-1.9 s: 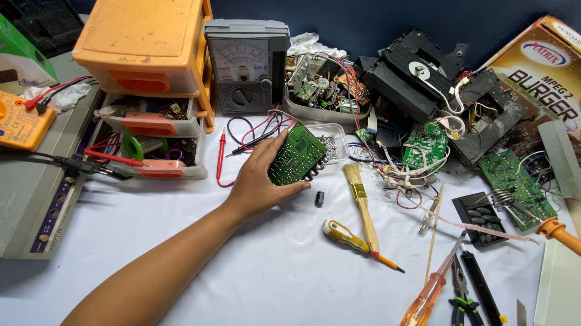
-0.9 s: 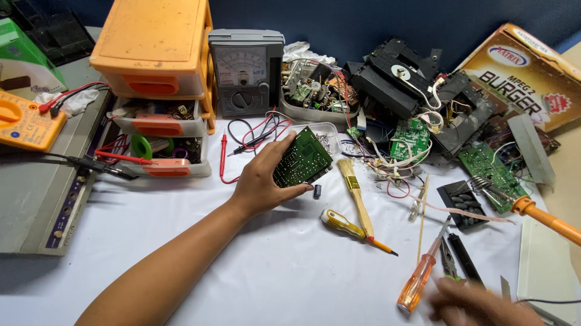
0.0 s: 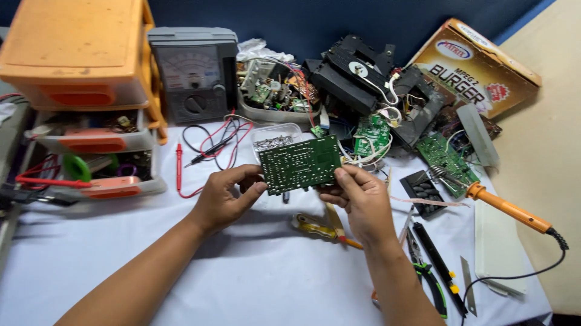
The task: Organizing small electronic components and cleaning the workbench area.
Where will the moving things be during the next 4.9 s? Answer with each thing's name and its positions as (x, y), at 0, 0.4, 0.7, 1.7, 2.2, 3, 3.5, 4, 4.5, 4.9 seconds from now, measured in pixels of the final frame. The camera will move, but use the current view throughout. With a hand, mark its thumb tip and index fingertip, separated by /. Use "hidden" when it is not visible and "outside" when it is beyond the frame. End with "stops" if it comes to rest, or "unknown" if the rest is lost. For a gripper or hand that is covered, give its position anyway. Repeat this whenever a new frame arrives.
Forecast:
green circuit board: (300, 165) (296, 167) (295, 168) (279, 160) (276, 163) (276, 164) (277, 163) (279, 164) (272, 164) (272, 161)
white ribbon cable: (427, 202) (427, 202) (427, 202) (427, 202) (384, 201) (367, 96) (369, 108) (374, 114) stops
left hand: (264, 184)/(266, 173) (261, 176)/(265, 174) (258, 174)/(263, 171) (245, 166)/(247, 154) (244, 168)/(245, 157) (244, 167)/(243, 156) (247, 168)/(244, 157) (247, 168)/(246, 157) stops
right hand: (340, 172)/(332, 170) (335, 179)/(325, 175) (332, 183)/(321, 177) (354, 184)/(351, 169) (384, 201)/(387, 199) (392, 89)/(392, 87) (405, 81)/(385, 69) (413, 42)/(411, 39) (278, 202)/(285, 141) (282, 189)/(288, 139)

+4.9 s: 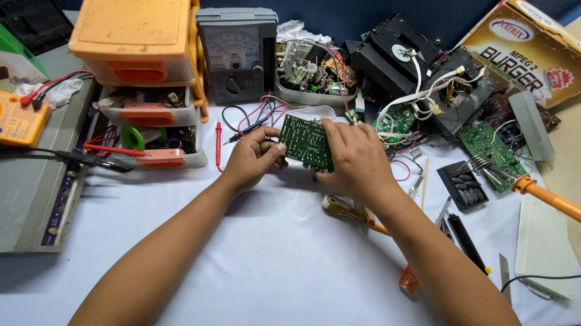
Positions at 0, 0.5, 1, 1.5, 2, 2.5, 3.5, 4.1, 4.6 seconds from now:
green circuit board: (307, 143) (298, 139) (275, 141) (279, 147) (281, 147) (292, 159) (287, 179) (257, 154) (275, 164)
small black capacitor: (319, 177) (319, 177) (319, 177) (333, 151) (320, 160) stops
yellow screwdriver: (354, 214) (354, 214) (354, 214) (354, 214) (359, 181) (375, 228) hidden (341, 213) (385, 186)
left hand: (283, 149)/(285, 138) (289, 166)/(283, 105) (273, 137)/(265, 109) (278, 143)/(269, 116) (278, 143)/(270, 112) (290, 155)/(285, 116) (287, 215)/(270, 151) (250, 177)/(263, 156) (272, 199)/(270, 155)
right hand: (315, 171)/(325, 120) (292, 174)/(314, 123) (324, 161)/(327, 148) (345, 166)/(342, 150) (351, 193)/(358, 173) (336, 177)/(333, 142) (290, 193)/(296, 169) (328, 227)/(334, 197) (380, 196)/(383, 173)

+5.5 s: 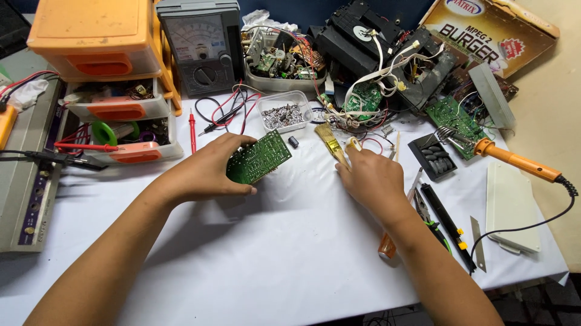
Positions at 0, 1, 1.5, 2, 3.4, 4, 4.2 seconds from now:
green circuit board: (259, 158) (274, 166) (285, 186) (275, 189) stops
yellow screwdriver: (354, 146) (363, 166) stops
wooden paintbrush: (335, 149) (280, 201) (314, 192) (277, 201) stops
left hand: (250, 191)/(254, 141) (263, 199)/(267, 148) (270, 217)/(278, 165) (247, 163)/(235, 112) (248, 136)/(259, 108) (249, 192)/(253, 156) (267, 219)/(277, 163)
right hand: (345, 166)/(349, 151) (313, 201)/(308, 186) (322, 188)/(318, 175) (345, 161)/(337, 139) (316, 22)/(315, 25) (305, 44)/(320, 39) (309, 41)/(308, 26)

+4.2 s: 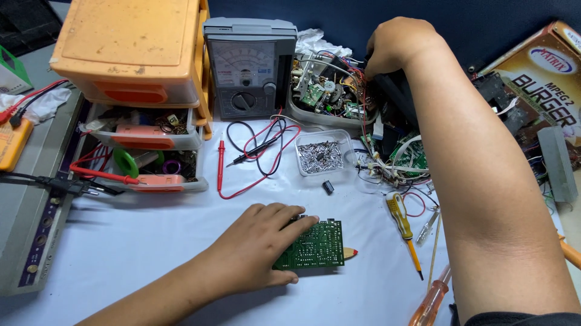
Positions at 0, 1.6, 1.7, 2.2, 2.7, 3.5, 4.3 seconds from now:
green circuit board: (307, 244) (306, 215) (305, 213) (298, 201) (300, 203) (306, 215) (312, 233)
wooden paintbrush: (349, 254) (349, 254) (349, 254) (349, 254) (304, 269) (367, 308) hidden
black blower fan: hidden (505, 65) (505, 90) (331, 291) (314, 301) (314, 301) (309, 279)
left hand: (295, 283)/(316, 221) (301, 256)/(304, 191) (299, 251)/(302, 189) (293, 238)/(293, 180) (291, 240)/(294, 180) (299, 250)/(305, 194) (301, 271)/(312, 211)
right hand: (368, 75)/(368, 54) (542, 58)/(558, 61) (509, 111)/(517, 86) (310, 322)/(302, 318) (335, 263)/(328, 258) outside/(377, 325) (306, 306)/(330, 291)

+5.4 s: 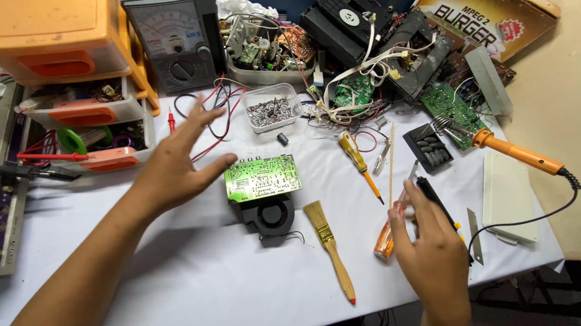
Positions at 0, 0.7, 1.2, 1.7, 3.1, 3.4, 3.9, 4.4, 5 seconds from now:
yellow screwdriver: (359, 162) (359, 162) (359, 162) (355, 156) (351, 242) stops
large orange screwdriver: (395, 214) (358, 254) (232, 260) (222, 272) stops
green and black pliers: (426, 224) (426, 224) (426, 224) (426, 224) (431, 232) (409, 238) (372, 249) stops
black desoldering pump: (436, 203) (436, 203) (436, 203) (436, 203) (436, 203) (436, 203) (436, 203) (379, 231) (275, 278)
left hand: (234, 162)/(225, 115) (171, 249)/(158, 201) (172, 246)/(163, 201) (190, 252)/(189, 207) (213, 283)/(217, 246) (213, 281)/(217, 248) (214, 284)/(217, 250) (196, 284)/(197, 243) (144, 266)/(142, 226)
right hand: (391, 216)/(404, 184) (356, 271)/(349, 245) (236, 296)/(229, 275) (352, 171)/(363, 153) (415, 249)/(432, 235) (394, 253)/(410, 241) (423, 229)/(437, 214) (374, 248)/(373, 220) (290, 264)/(292, 242)

